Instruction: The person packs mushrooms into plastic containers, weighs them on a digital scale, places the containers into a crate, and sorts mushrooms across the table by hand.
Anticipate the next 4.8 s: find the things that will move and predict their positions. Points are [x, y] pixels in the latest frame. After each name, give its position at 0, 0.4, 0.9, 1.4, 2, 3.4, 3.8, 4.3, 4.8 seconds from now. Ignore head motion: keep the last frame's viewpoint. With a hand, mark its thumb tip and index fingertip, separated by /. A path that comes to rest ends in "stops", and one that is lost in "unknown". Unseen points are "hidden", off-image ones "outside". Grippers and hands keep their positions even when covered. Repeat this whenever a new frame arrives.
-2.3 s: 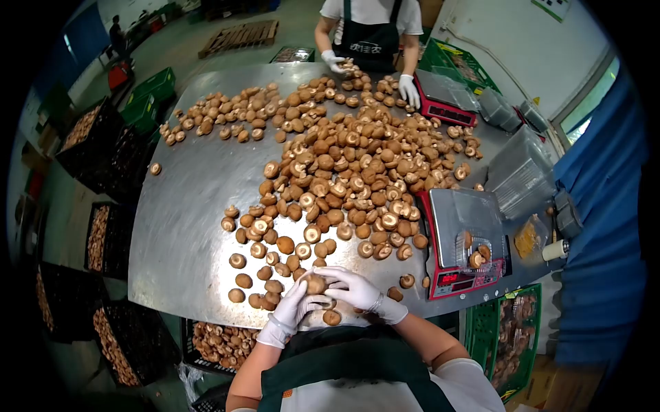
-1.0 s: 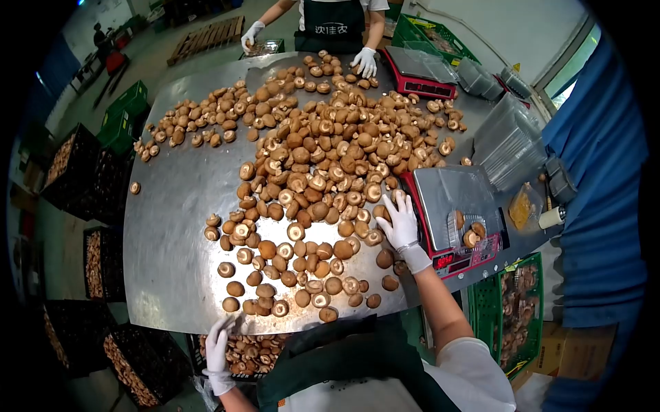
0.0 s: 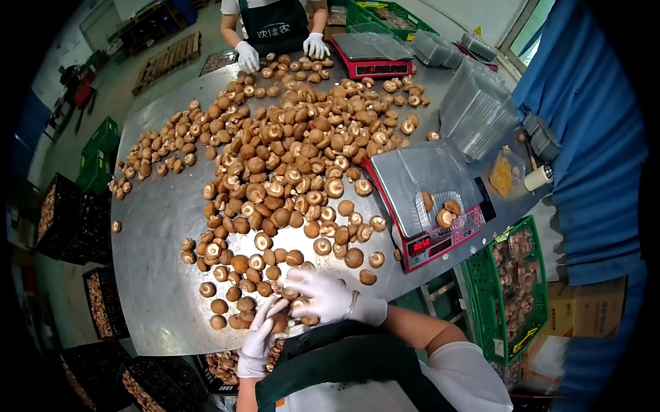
handful of brown mushrooms: [280, 320] [305, 306] [300, 310] [290, 323] [245, 318] hidden hidden hidden hidden
left hand: [270, 319]/[274, 299] [278, 292]/[303, 286] [286, 298]/[304, 288] [270, 308]/[299, 303] [217, 315]/[233, 301] [267, 338]/[259, 325] [255, 310]/[243, 299] [189, 328]/[186, 319] [176, 339]/[177, 321]
right hand: [297, 313]/[285, 283] [312, 301]/[305, 272] [351, 244]/[350, 223] [287, 241]/[285, 232] [273, 286]/[269, 261] [281, 307]/[265, 288] [238, 288]/[220, 271] [235, 284]/[223, 267] [243, 298]/[223, 286]

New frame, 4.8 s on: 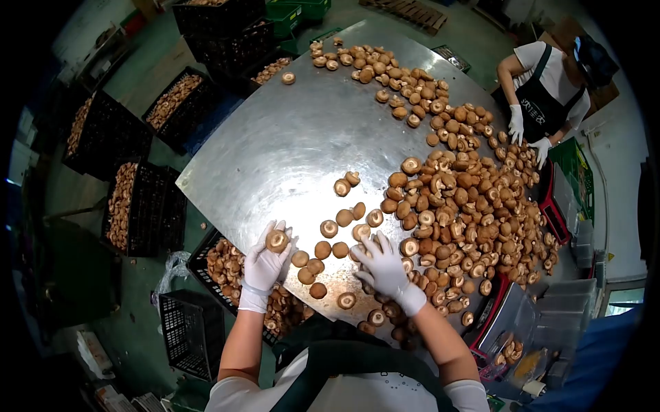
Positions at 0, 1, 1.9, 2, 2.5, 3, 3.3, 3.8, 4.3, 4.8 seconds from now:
handful of brown mushrooms: hidden hidden [301, 230] [294, 231] [264, 250] [308, 258] [338, 262] [330, 256] [311, 256] [328, 270]
left hand: [263, 240]/[275, 221] [331, 262]/[327, 243] [289, 223]/[306, 215] [284, 224]/[300, 218] [252, 233]/[273, 241] [324, 242]/[341, 236] [323, 243]/[354, 247] [318, 236]/[342, 244] [305, 244]/[319, 239] [329, 258]/[341, 244]
right hand: [357, 273]/[355, 248] [369, 224]/[375, 203] [398, 191]/[401, 177] [390, 201]/[392, 189] [388, 228]/[380, 225] [373, 249]/[375, 230] [421, 227]/[439, 200] [373, 250]/[387, 223] [410, 256]/[410, 248] [369, 265]/[377, 243]

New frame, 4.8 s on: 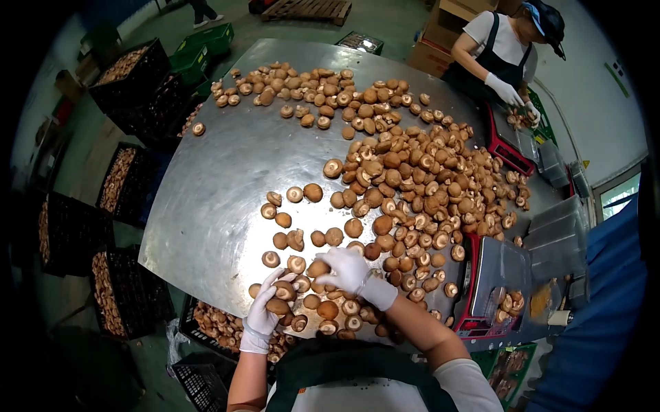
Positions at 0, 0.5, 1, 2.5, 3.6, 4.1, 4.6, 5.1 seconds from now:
clear plastic clamshell container: [507, 305] [507, 305] [507, 305] [507, 305] [507, 305] [510, 299] [504, 301] [545, 355]
handful of brown mushrooms: [280, 298] [294, 297] [289, 301] [484, 294] [511, 303] [511, 303] hidden hidden
left hand: [274, 288]/[283, 270] [271, 271]/[304, 273] [272, 277]/[301, 276] [508, 291]/[507, 277] [507, 323]/[514, 299] [486, 322]/[480, 304] [488, 324]/[486, 317] [521, 345]/[525, 331]
right hand: [319, 280]/[319, 256] [317, 249]/[314, 233] [295, 252]/[289, 226] [506, 346]/[510, 336] [543, 303]/[550, 289] [541, 278]/[534, 268] [513, 325]/[509, 323] [547, 369]/[546, 368]

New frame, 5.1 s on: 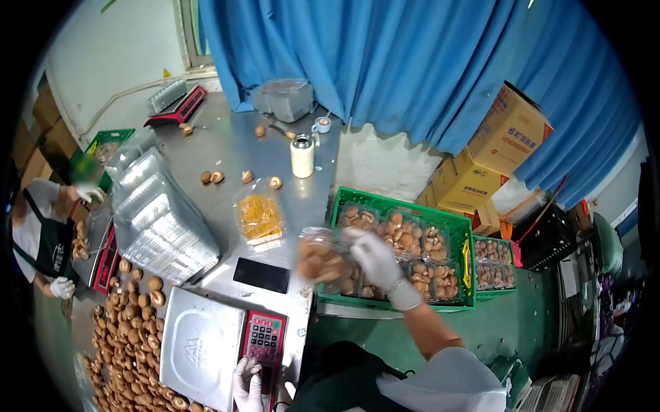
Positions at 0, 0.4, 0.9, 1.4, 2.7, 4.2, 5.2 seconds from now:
clear plastic clamshell container: [322, 260] [432, 250] [385, 243] hidden hidden hidden hidden
left hand: [263, 375]/[246, 359] [264, 362]/[263, 350] [262, 377]/[255, 365] outside outside outside outside
right hand: [354, 247]/[353, 246] [447, 238]/[456, 229] [384, 218]/[386, 207] [161, 219]/[157, 209] outside outside [119, 360]/[115, 337]

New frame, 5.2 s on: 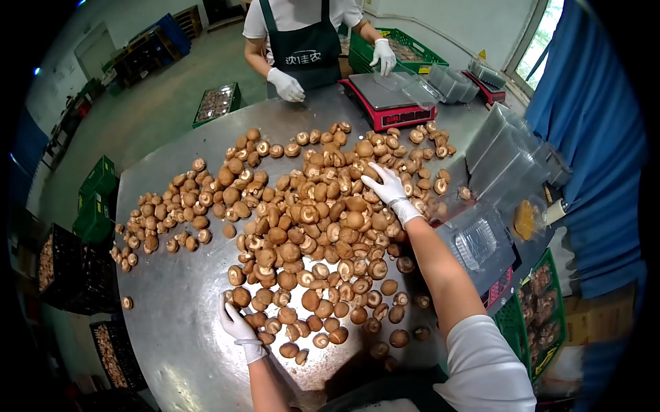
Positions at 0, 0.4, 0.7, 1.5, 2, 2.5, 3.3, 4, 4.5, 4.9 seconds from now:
left hand: [227, 303]/[222, 294] [223, 305]/[221, 295] [220, 307]/[217, 296] [226, 306]/[223, 297] [226, 305]/[223, 296] [227, 303]/[222, 297] [280, 337]/[257, 326] [325, 376]/[293, 351] outside/[273, 405] outside
right hand: [361, 179]/[372, 163] [311, 236]/[316, 214] [297, 289]/[299, 257] [379, 192]/[397, 174] [362, 214]/[373, 196] [349, 254]/[354, 230] [347, 311]/[337, 295] [369, 327]/[368, 312] [353, 380]/[348, 361] [360, 368]/[348, 352]

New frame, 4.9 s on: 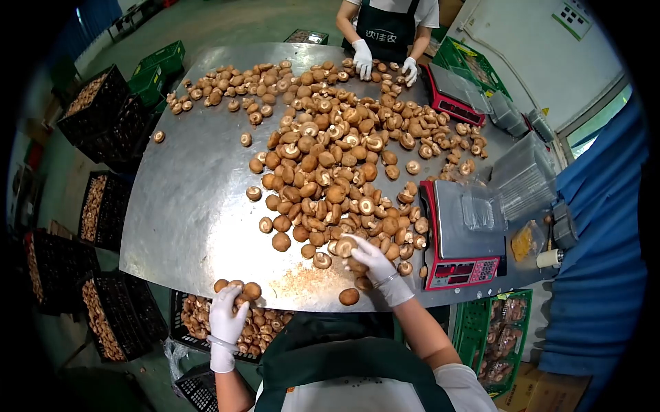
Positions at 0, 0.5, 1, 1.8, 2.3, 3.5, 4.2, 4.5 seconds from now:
handful of brown mushrooms: hidden [297, 300] [299, 319] [303, 319] [291, 289] [336, 266] [504, 221] [496, 220]
left hand: [245, 304]/[239, 289] [279, 289]/[297, 284] [293, 308]/[310, 302] [295, 298]/[320, 300] [273, 274]/[287, 267] [328, 294]/[328, 274] [184, 304]/[173, 298] [215, 292]/[195, 275]
right hand: [349, 250]/[343, 235] [294, 302]/[295, 272] [371, 279]/[369, 271] [318, 266]/[319, 246] [301, 295]/[301, 268] [347, 259]/[322, 249] [521, 229]/[514, 216] [514, 215]/[510, 210]

